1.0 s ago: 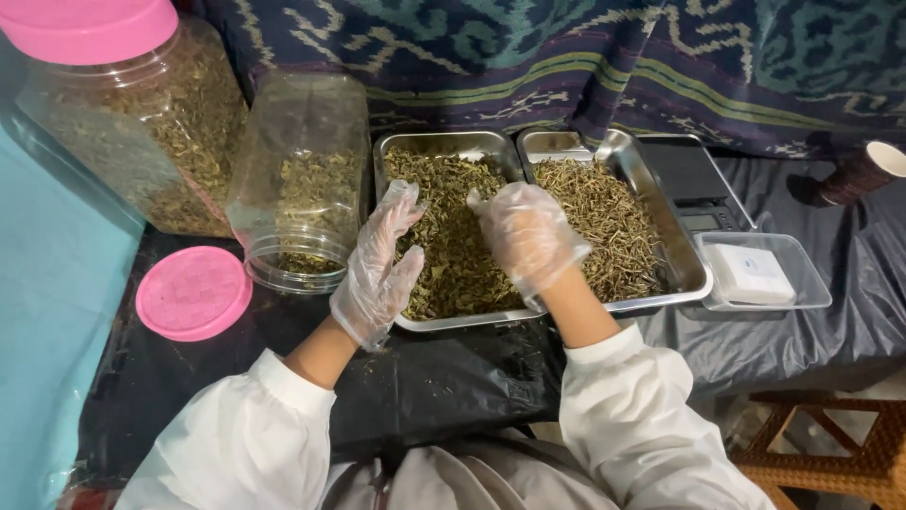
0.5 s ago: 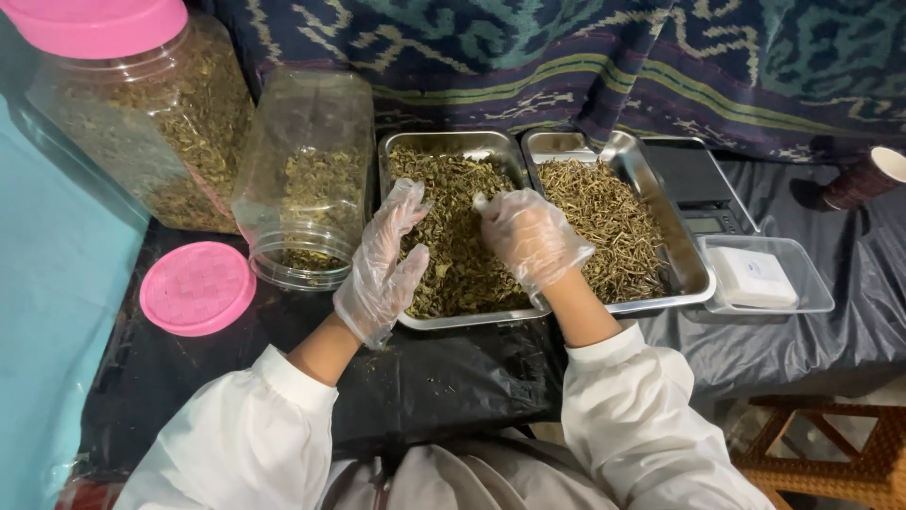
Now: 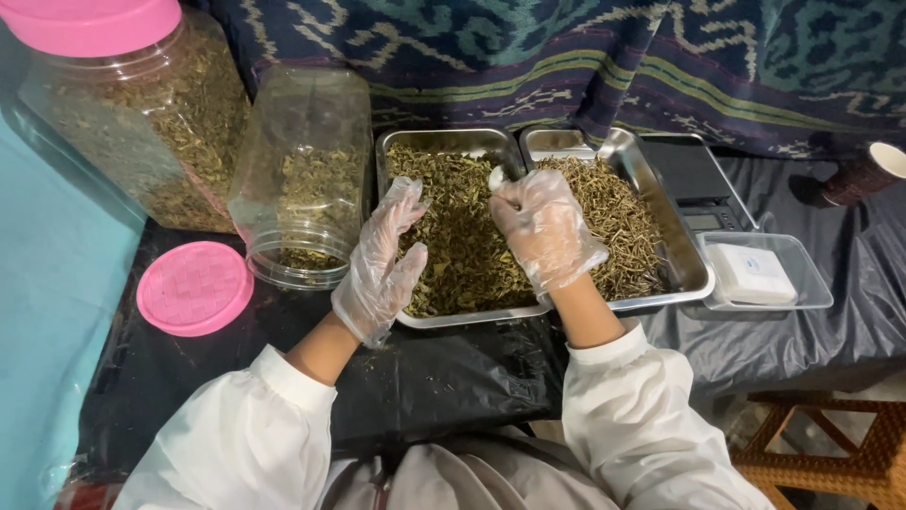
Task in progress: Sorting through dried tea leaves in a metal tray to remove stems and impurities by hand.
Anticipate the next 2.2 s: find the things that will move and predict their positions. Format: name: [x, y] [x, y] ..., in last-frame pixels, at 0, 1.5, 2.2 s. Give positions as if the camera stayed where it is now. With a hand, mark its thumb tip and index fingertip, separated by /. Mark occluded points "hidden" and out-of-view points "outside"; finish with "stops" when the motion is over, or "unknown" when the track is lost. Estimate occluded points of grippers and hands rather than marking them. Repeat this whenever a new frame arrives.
right hand: [486, 208]/[487, 202] [591, 182]/[594, 181] [491, 199]/[490, 200]

